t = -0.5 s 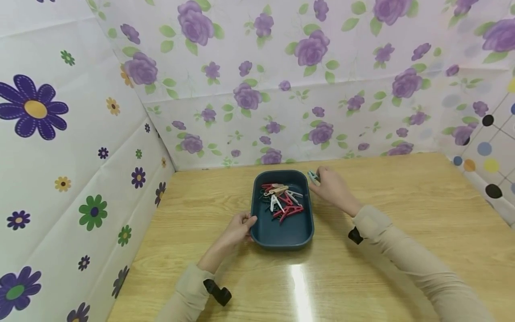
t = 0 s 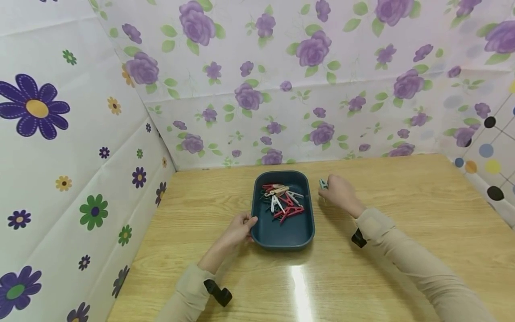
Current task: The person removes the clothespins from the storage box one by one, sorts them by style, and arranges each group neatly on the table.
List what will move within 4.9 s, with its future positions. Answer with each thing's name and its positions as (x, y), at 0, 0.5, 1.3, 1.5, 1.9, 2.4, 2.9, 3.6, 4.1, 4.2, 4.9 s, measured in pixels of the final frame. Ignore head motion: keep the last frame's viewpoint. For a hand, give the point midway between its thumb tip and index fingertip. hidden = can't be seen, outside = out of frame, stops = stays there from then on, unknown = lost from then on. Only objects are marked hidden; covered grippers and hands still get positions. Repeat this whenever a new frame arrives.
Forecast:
teal clothespin: (323, 184) (329, 188) hidden hidden hidden (332, 193) stops
gray-blue clothespin: (294, 196) (294, 196) (294, 196) (294, 196) (294, 196) hidden hidden (288, 190) (299, 178) (303, 176) (331, 183)
right hand: (320, 190) (326, 194) (317, 184) (309, 179) (293, 180) (287, 197) (288, 200) (284, 192) (294, 181) (299, 180) (325, 187)

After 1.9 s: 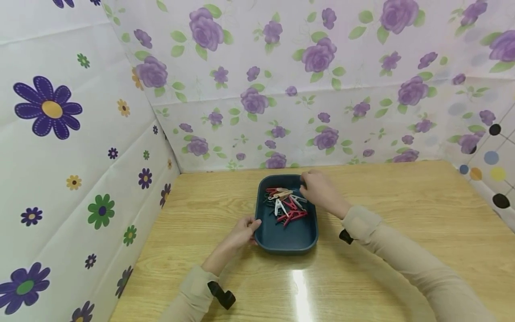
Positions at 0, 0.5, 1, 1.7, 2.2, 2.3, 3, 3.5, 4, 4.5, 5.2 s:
gray-blue clothespin: (297, 199) hidden hidden (292, 193) (303, 182) (308, 180) (335, 187) (346, 190) (350, 192) (350, 193) hidden
right hand: (297, 183) (291, 201) (291, 203) (288, 196) (298, 184) (303, 183) (328, 191) (342, 195) (346, 196) (346, 198) (338, 183)

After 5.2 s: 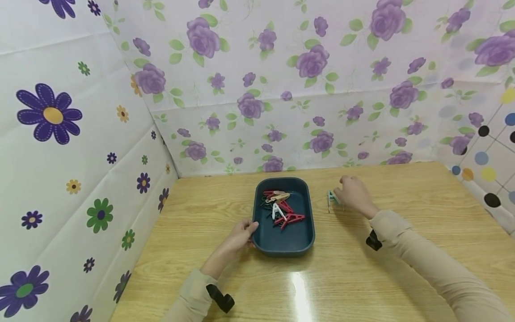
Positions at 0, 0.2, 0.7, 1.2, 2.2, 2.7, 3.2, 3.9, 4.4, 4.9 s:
peach clothespin: (280, 197) (280, 197) (280, 197) (280, 197) (275, 199) (276, 203) (277, 201) (285, 215) (287, 217) (285, 210)
right hand: (334, 185) (327, 184) (315, 181) (293, 188) (273, 197) (273, 198) (272, 200) (284, 212) (288, 216) (286, 212)

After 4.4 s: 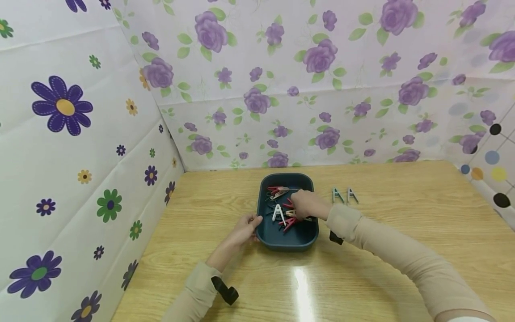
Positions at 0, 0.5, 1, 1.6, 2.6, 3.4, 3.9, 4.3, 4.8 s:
peach clothespin: (291, 213) (289, 206) (302, 184) (329, 180) (364, 190) (364, 193) stops
right hand: (293, 212) (290, 208) (298, 189) (322, 184) (360, 195) (359, 196) (346, 193) (325, 188) (305, 188)

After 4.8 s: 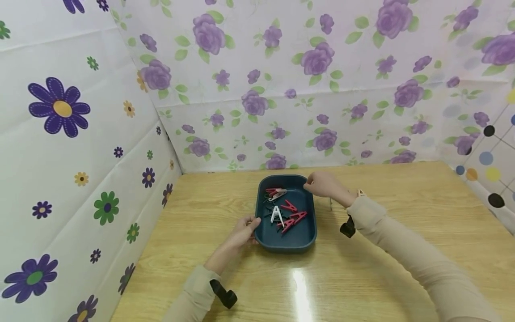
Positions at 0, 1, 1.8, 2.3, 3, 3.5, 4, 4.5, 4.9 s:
dusty pink clothespin: (278, 194) (275, 195) (280, 198) (279, 203) (287, 185) (305, 180) (321, 182) (342, 183) (357, 189)
right hand: (303, 189) (269, 187) (278, 197) (276, 199) (284, 187) (303, 178) (318, 182) (340, 185) (354, 191)

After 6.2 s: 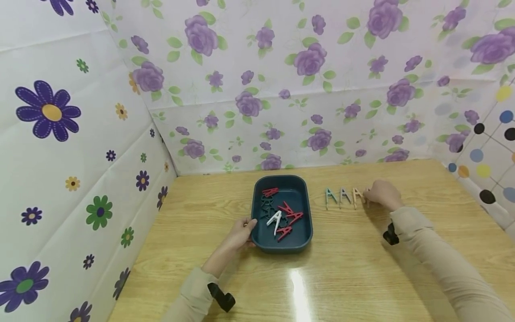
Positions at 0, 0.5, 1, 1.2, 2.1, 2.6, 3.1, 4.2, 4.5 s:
red clothespin: (284, 232) (284, 232) (284, 232) (284, 232) (284, 232) (284, 232) (284, 232) (287, 240) (291, 242)
right hand: (364, 197) (357, 194) (326, 192) (317, 191) (298, 197) (290, 202) (280, 211) (275, 220) (274, 218)

